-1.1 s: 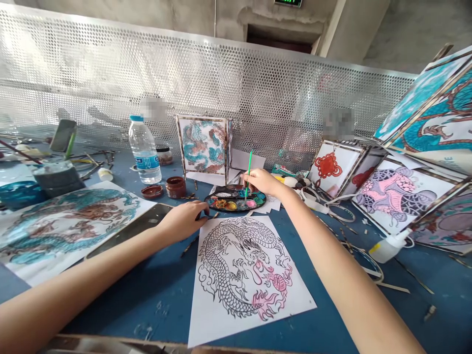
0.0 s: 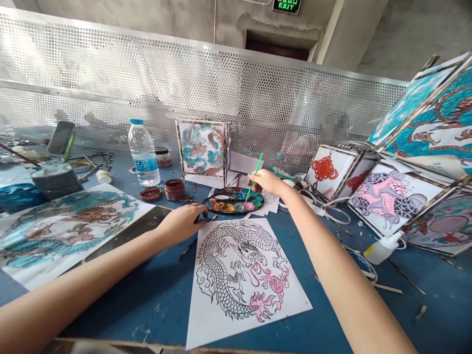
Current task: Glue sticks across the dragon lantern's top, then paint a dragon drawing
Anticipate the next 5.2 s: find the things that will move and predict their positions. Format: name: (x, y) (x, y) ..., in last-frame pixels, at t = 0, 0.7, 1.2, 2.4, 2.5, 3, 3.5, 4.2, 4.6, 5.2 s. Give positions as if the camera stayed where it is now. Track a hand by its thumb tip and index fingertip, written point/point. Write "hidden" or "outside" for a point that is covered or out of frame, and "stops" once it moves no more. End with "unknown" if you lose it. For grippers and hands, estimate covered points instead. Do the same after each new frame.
green paintbrush: (254, 178) (277, 202) (283, 206) (275, 212) (278, 212) (282, 209) (278, 212) (275, 213) (275, 213) (280, 211)
left hand: (206, 219)/(207, 217) (210, 221)/(210, 221) (214, 224)/(212, 218) stops
right hand: (246, 175)/(251, 184) (271, 195)/(273, 209) (272, 206)/(276, 217) (266, 214)/(269, 222) (268, 212)/(272, 222) (271, 210)/(276, 222) (269, 211)/(272, 221) (265, 213)/(267, 222) (267, 213)/(269, 222) (270, 211)/(272, 220)

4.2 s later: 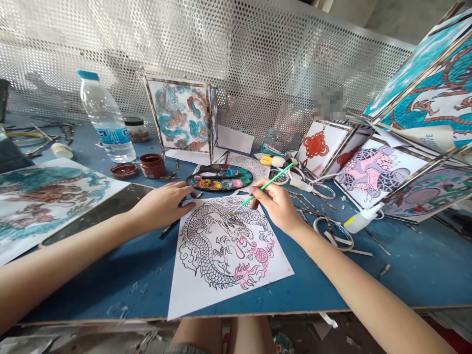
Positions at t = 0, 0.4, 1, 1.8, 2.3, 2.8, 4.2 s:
green paintbrush: (261, 189) (262, 189) (267, 187) (269, 184) (264, 187) (261, 188) (274, 182)
right hand: (251, 189)/(253, 198) (253, 188)/(255, 198) (256, 187)/(258, 196) (257, 187)/(259, 195) (254, 188)/(255, 196) (251, 190)/(252, 197) (264, 180)/(265, 193)

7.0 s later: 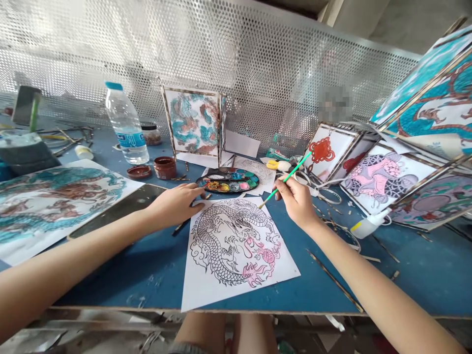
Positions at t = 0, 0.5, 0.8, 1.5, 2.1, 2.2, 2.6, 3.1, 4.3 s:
green paintbrush: (285, 180) (278, 186) (279, 188) (275, 188) (267, 192) (273, 187) (282, 183) (275, 187) (272, 187)
right hand: (276, 182)/(275, 191) (268, 190)/(270, 200) (269, 190)/(269, 199) (265, 193)/(266, 201) (259, 193)/(257, 200) (261, 192)/(260, 199) (271, 188)/(270, 195) (267, 191)/(267, 199) (264, 190)/(264, 199)

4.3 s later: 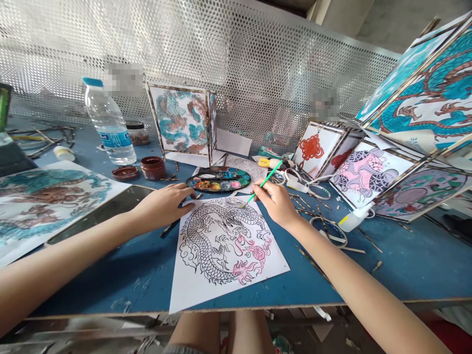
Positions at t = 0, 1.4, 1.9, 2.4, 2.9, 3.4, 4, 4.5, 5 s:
green paintbrush: (262, 185) (264, 183) (264, 184) (263, 185) (261, 185) (263, 186) (278, 173) (256, 158) (234, 159)
right hand: (254, 187)/(254, 196) (255, 188)/(255, 197) (256, 188)/(261, 199) (256, 189)/(261, 201) (254, 190)/(260, 202) (256, 188)/(259, 200) (268, 177)/(265, 185) (248, 158)/(250, 168) (228, 161)/(231, 172)

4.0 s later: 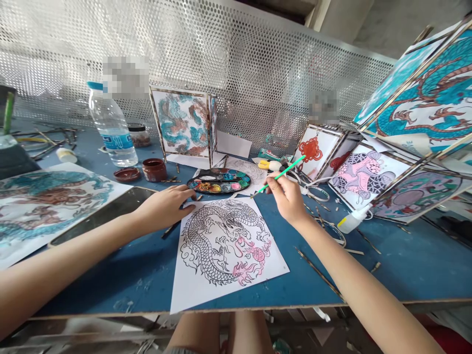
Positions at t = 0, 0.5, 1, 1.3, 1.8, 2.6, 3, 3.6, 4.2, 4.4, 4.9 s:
green paintbrush: (278, 176) (256, 160) (235, 162) (233, 161) (224, 164) (278, 186) (274, 192) (273, 196) (277, 197) (273, 197) (285, 187)
right hand: (268, 180)/(265, 188) (249, 161)/(250, 170) (229, 163)/(232, 174) (228, 164)/(230, 174) (219, 168)/(220, 174) (270, 189)/(267, 196) (264, 197)/(263, 204) (264, 199)/(263, 209) (266, 201)/(263, 210) (265, 202)/(264, 211) (276, 190)/(271, 195)

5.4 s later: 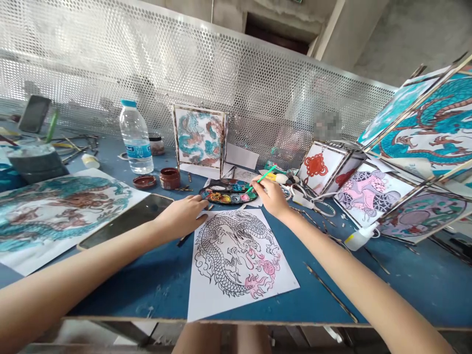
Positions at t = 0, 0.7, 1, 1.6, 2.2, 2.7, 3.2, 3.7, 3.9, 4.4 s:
green paintbrush: (259, 181) (246, 176) (249, 174) (235, 193) (234, 194) (238, 196) (240, 196) (237, 197) (237, 196) (241, 194)
right hand: (253, 183)/(250, 189) (238, 179)/(238, 186) (242, 177)/(242, 185) (227, 197)/(228, 205) (227, 196)/(227, 204) (232, 199)/(236, 210) (234, 199)/(238, 209) (230, 200)/(234, 212) (231, 199)/(234, 209) (234, 198)/(237, 208)

